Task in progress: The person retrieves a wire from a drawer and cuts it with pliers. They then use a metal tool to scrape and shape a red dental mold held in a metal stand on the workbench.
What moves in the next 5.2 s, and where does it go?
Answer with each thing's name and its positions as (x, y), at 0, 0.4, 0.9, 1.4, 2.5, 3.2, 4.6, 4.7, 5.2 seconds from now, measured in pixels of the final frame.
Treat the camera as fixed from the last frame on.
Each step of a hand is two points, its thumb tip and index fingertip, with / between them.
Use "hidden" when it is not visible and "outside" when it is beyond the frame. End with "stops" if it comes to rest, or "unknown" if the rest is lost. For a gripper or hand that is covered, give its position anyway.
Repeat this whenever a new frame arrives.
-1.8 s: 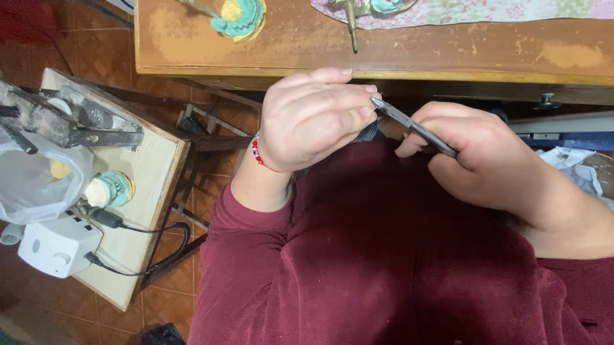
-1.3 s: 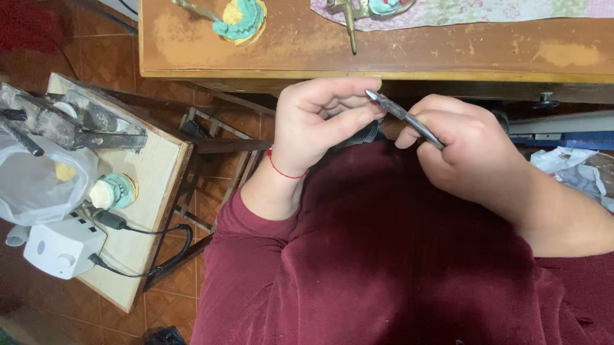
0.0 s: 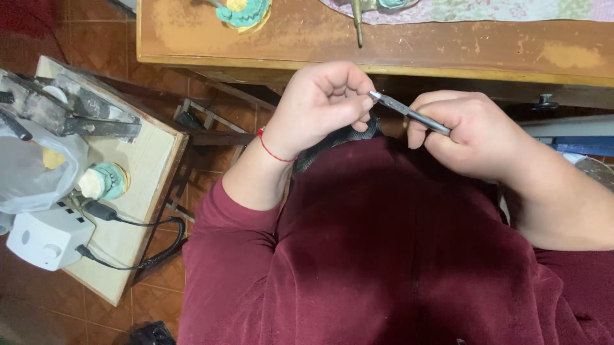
silver metal pliers: (408, 111) (414, 114) outside hidden hidden hidden hidden hidden hidden
small bent wire clasp: (369, 94) (374, 107) (404, 56) (434, 50) hidden (480, 25) hidden hidden hidden
red wax dental mold on metal stand: (393, 4) (393, 4) (393, 4) (393, 4) (393, 4) (393, 4) (403, 20) (410, 20) (419, 15)
left hand: (367, 100)/(369, 97) (371, 113)/(370, 114) (394, 64)/(396, 65) (422, 46)/(422, 40) (408, 93)/(408, 85) (422, 36)/outside (410, 30)/(400, 23) (409, 30)/(403, 19) (409, 39)/(401, 16)
right hand: (432, 135)/(418, 142) (449, 135)/(441, 136) outside outside (422, 97)/(411, 86) (487, 25)/(489, 31) unknown

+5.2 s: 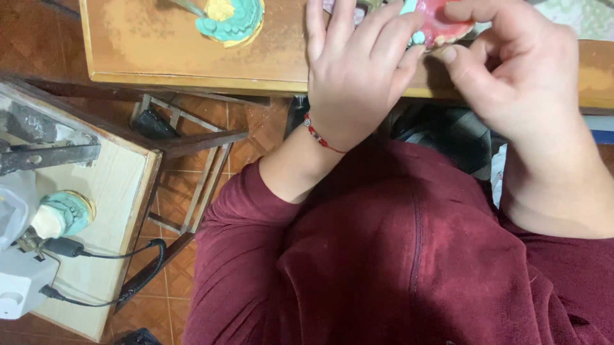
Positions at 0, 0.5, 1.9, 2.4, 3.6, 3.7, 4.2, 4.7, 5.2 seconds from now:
small bent wire clasp: hidden (432, 48) (443, 145) (457, 154) outside outside outside outside hidden
red wax dental mold on metal stand: (436, 19) (436, 12) (521, 19) stops
red and black wire cutters: hidden hidden hidden (603, 101) outside outside outside outside outside
left hand: (418, 43)/(410, 16) (420, 44)/(413, 17) (438, 152)/(438, 145) (447, 163)/(446, 157) outside outside outside outside outside
right hand: (447, 42)/(452, 14) (441, 44)/(448, 16) (571, 107)/(570, 110) (548, 205)/(542, 188) (598, 248)/(597, 228) (604, 251)/(601, 229) (613, 245)/(608, 228) outside (583, 186)/(587, 167)

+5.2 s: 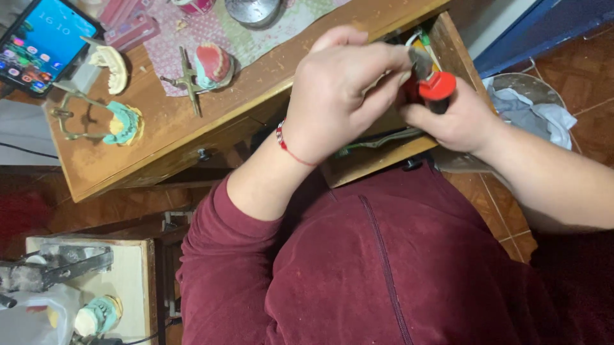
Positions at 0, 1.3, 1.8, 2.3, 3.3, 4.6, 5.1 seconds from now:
silver metal pliers: hidden outside hidden hidden (272, 92) (263, 133) (264, 135)
small bent wire clasp: hidden (242, 143) (250, 136) (248, 138) (242, 112) (272, 133) (273, 136)
left hand: (405, 75)/(407, 64) (238, 152)/(238, 149) (246, 145)/(244, 140) (241, 147)/(237, 142) (237, 118)/(237, 114) (252, 137)/(247, 134) (252, 140)/(247, 136)
right hand: (405, 121)/(399, 107) outside unknown

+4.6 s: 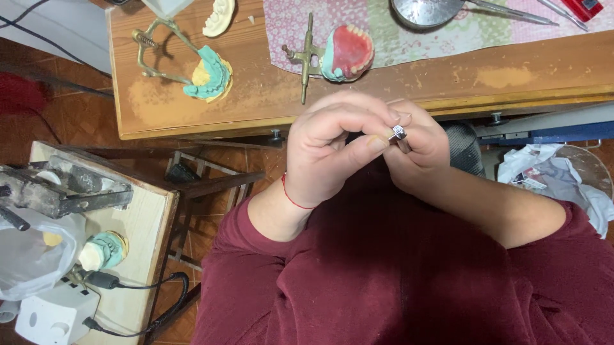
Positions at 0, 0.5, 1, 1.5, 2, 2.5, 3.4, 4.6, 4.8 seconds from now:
silver metal pliers: (402, 140) (402, 143) (403, 144) (406, 136) (399, 146) (405, 158) outside outside outside
small bent wire clasp: (391, 136) (391, 140) (391, 142) (385, 127) (373, 139) (384, 155) (334, 90) hidden hidden
metal wax knife: (512, 12) (512, 12) (512, 12) (512, 12) (512, 12) (512, 12) (512, 12) outside (511, 1)
left hand: (385, 140)/(384, 135) (385, 144)/(384, 138) (386, 145)/(385, 140) (393, 142)/(380, 116) (379, 145)/(375, 131) (385, 162)/(384, 151) (333, 102)/(329, 97) (351, 97)/(348, 88) (352, 93)/(349, 87)
right hand: (373, 136)/(372, 129) (374, 133)/(375, 128) (378, 136)/(373, 132) (393, 134)/(384, 136) (382, 136)/(383, 141) (391, 177)/(405, 179) (574, 31)/(570, 26) (497, 1)/outside outside

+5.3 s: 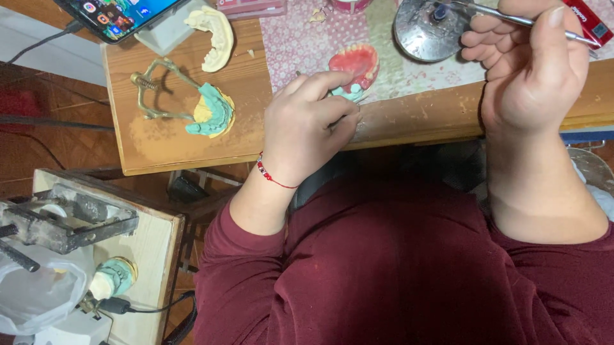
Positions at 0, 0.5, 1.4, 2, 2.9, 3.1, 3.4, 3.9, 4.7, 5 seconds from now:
metal wax knife: (518, 19) (487, 45) (426, 96) (413, 119) (435, 82) (441, 73) (408, 117) (407, 120) (412, 124) (413, 120)
right hand: (557, 28)/(512, 31) outside (445, 95)/(432, 92) (410, 129)/(406, 119) outside (488, 55)/(465, 64) (407, 121)/(401, 111) (408, 128)/(399, 121) (410, 130)/(402, 120) (418, 125)/(409, 116)

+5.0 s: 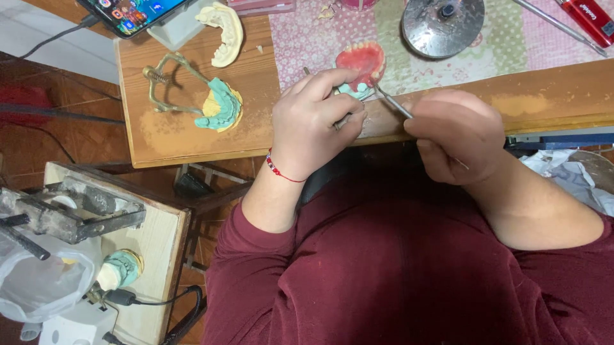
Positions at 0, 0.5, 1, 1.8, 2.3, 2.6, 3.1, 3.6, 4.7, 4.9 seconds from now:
small bent wire clasp: hidden hidden hidden hidden hidden hidden hidden hidden (394, 94) (377, 115)
red wax dental mold on metal stand: (359, 68) (357, 72) (355, 70) (355, 68) (354, 71) (358, 75) (359, 79) (364, 85) (366, 100) (367, 92)
metal wax knife: (419, 126) (420, 118) (421, 110) (417, 125) (446, 96) (492, 70) (579, 21) (529, 45) (543, 88) hidden
left hand: (358, 111)/(352, 111) (355, 113)/(351, 114) (354, 111)/(351, 112) (354, 111)/(350, 111) (353, 111)/(349, 112) (348, 118)/(344, 114) (344, 122)/(338, 117) (345, 130)/(339, 127) (346, 118)/(334, 117) (350, 121)/(337, 105)
right hand: (424, 130)/(415, 121) outside (428, 114)/(422, 105) (418, 127)/(409, 121) (463, 95)/(454, 92) outside (579, 33)/(574, 5) (544, 67)/(539, 60) (402, 98)/(409, 105) (394, 114)/(395, 115)

